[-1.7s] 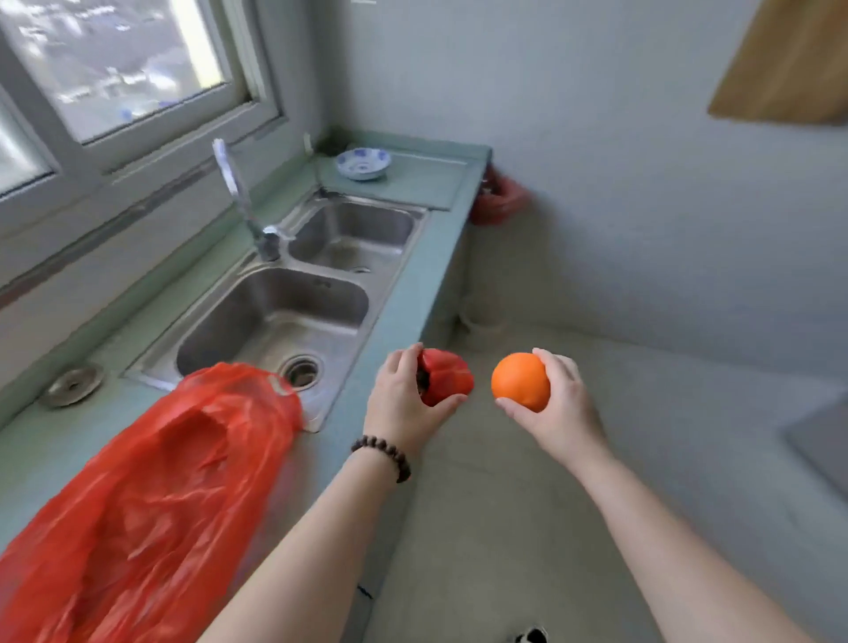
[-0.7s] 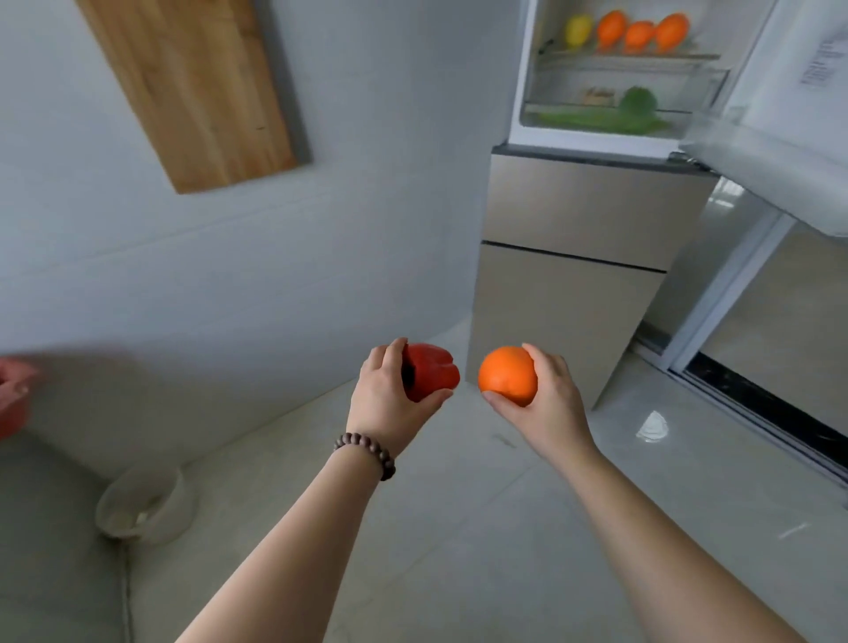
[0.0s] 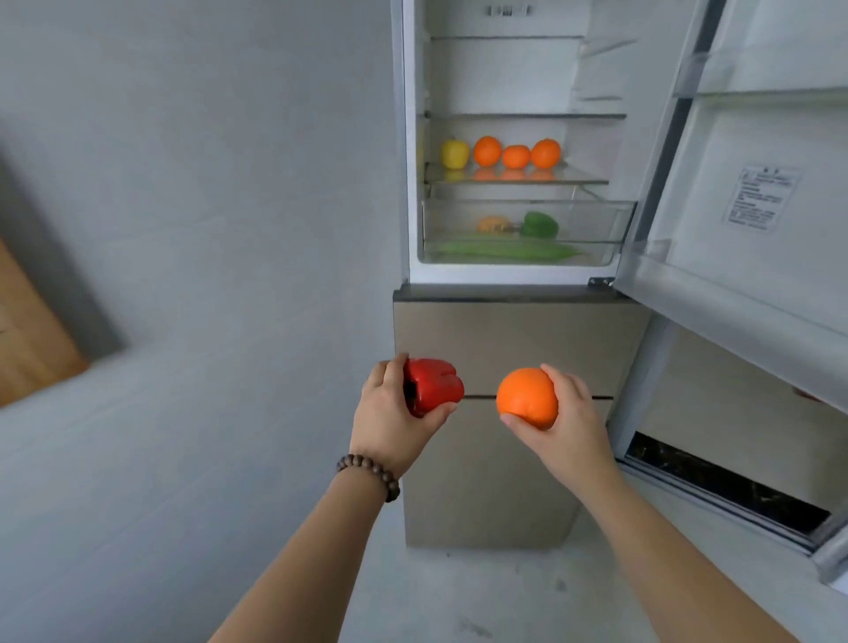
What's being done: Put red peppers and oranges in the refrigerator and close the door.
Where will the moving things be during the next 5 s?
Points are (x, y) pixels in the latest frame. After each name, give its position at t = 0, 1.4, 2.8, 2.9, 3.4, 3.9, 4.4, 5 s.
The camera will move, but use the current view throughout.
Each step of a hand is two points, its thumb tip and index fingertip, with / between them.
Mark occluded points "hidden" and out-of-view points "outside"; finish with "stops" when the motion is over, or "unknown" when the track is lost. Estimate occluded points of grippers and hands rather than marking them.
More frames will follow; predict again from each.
red bell pepper: (433, 386) (472, 207) (459, 206) stops
orange: (527, 398) (543, 163) (492, 153) (489, 155) (483, 153) stops
left hand: (455, 402)/(410, 350) (477, 218)/(464, 198) (479, 178)/(462, 167) (475, 175)/(461, 164) (472, 174)/(459, 160) (469, 173)/(458, 173) (487, 223)/(452, 193) (484, 231)/(443, 204)
right hand: (503, 416)/(542, 363) (528, 171)/(550, 140) (484, 163)/(493, 136) (482, 163)/(492, 138) (475, 163)/(491, 139) (499, 159)/(518, 133) (524, 219)/(586, 196) (519, 220)/(577, 204)

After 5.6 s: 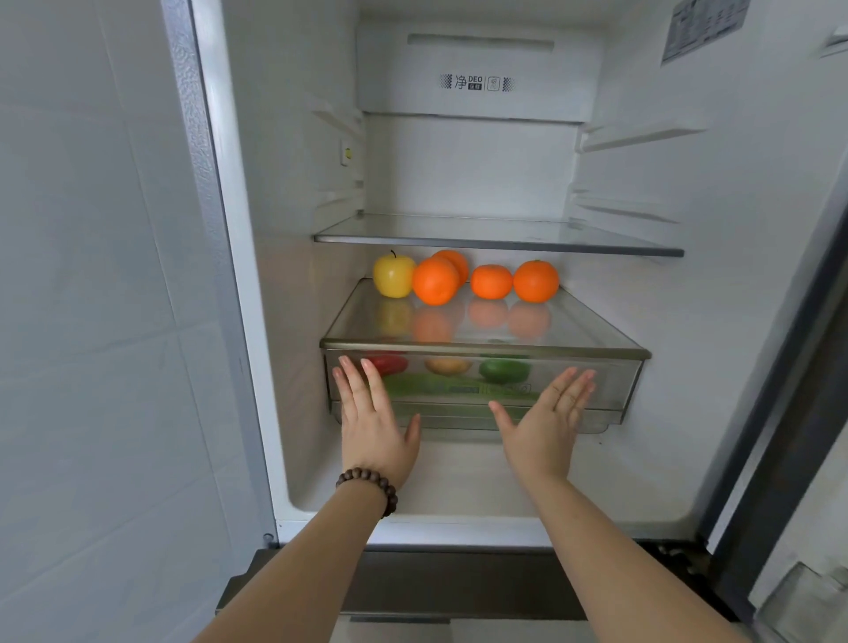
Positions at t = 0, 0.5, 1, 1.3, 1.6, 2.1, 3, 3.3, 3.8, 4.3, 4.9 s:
clear plastic crisper drawer: (480, 390) (475, 406) (475, 406) (475, 406) (475, 406) (475, 406) (475, 406) (475, 406) hidden hidden hidden
upper refrigerator door: (815, 517) (815, 517) (815, 517) (815, 517) (815, 517) outside outside outside (693, 380) (542, 287) (513, 283)
left hand: (418, 410)/(363, 359) (404, 424)/(361, 370) (416, 611)/(360, 509) outside unknown
right hand: (490, 398)/(576, 368) (505, 415)/(552, 375) (517, 609)/(555, 526) outside unknown

